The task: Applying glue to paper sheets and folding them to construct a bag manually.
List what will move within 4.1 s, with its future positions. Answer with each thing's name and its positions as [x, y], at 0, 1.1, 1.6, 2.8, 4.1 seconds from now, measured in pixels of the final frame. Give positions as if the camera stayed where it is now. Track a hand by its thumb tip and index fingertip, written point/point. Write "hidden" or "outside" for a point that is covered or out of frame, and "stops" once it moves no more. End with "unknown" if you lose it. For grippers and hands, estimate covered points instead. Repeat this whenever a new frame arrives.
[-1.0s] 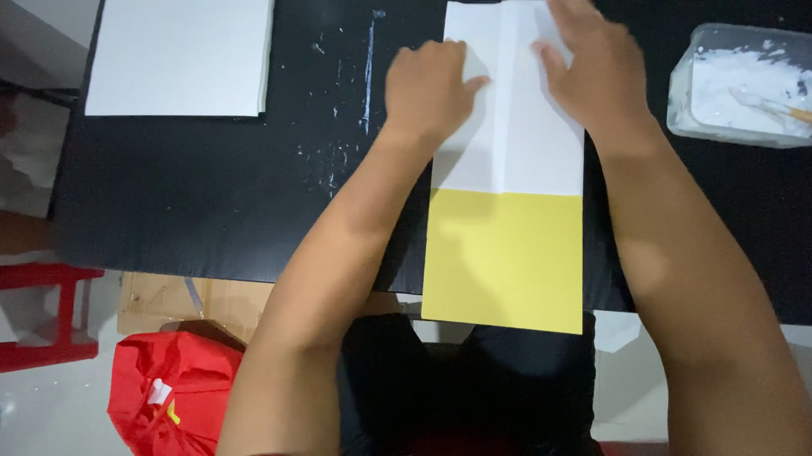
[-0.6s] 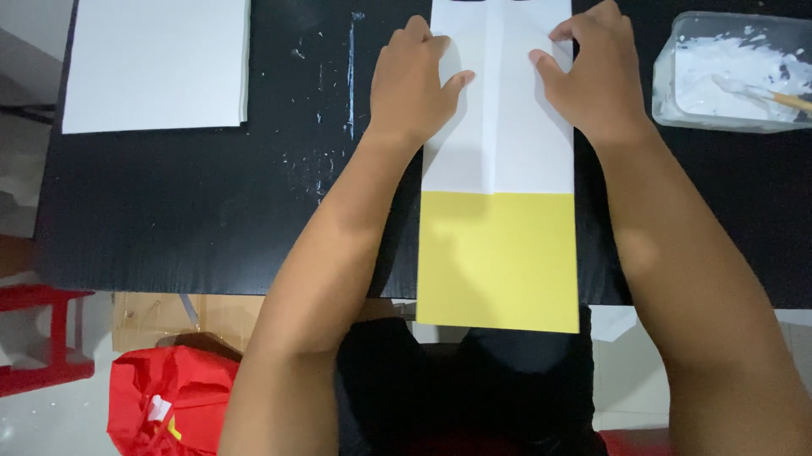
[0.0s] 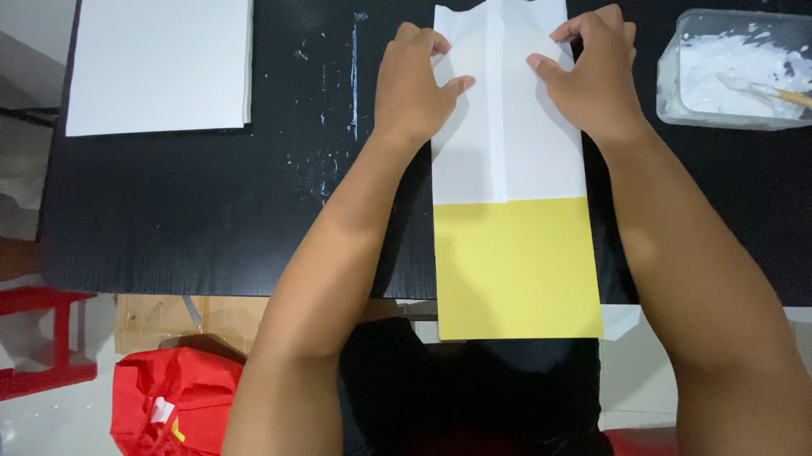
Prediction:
left hand: [468, 75]/[446, 53] [471, 75]/[479, 46] [481, 89]/[501, 63] [494, 141]/[506, 133] [491, 121]/[485, 43]
right hand: [535, 55]/[555, 42] [514, 73]/[518, 40] [516, 82]/[507, 58] [511, 89]/[498, 42] [497, 87]/[493, 38]

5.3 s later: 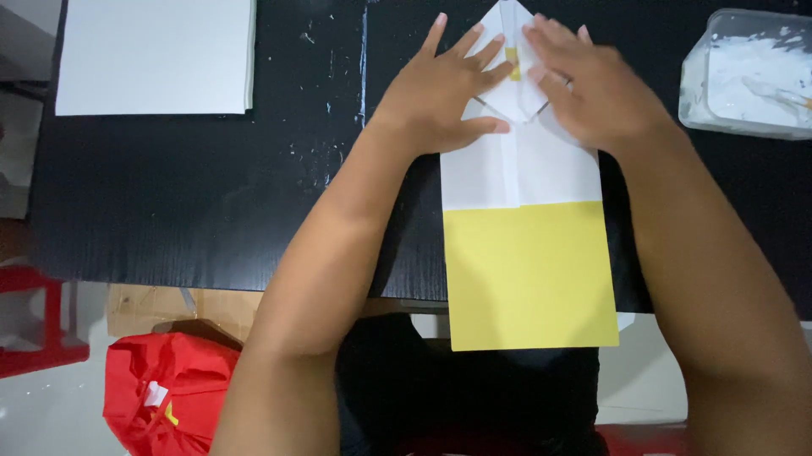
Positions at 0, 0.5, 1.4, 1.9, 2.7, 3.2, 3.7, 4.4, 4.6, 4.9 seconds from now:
white and yellow paper bag: [520, 179] [521, 178] [527, 182] [497, 208] [494, 215] [494, 215] [511, 204] [515, 199] [521, 203] [518, 212]
left hand: [505, 127]/[516, 61] [498, 110]/[510, 90] [502, 120]/[515, 99] [528, 103]/[511, 113] [515, 123]/[500, 129] [515, 112]/[515, 109] [512, 107]/[509, 97] [512, 91]/[483, 40] [509, 93]/[482, 45] [511, 101]/[504, 69]
right hand: [534, 77]/[527, 27] [519, 134]/[520, 97] [523, 111]/[522, 104] [524, 95]/[530, 86] [517, 125]/[525, 115] [520, 101]/[528, 105] [522, 89]/[526, 88] [527, 79]/[570, 45] [525, 81]/[556, 48] [513, 93]/[541, 40]

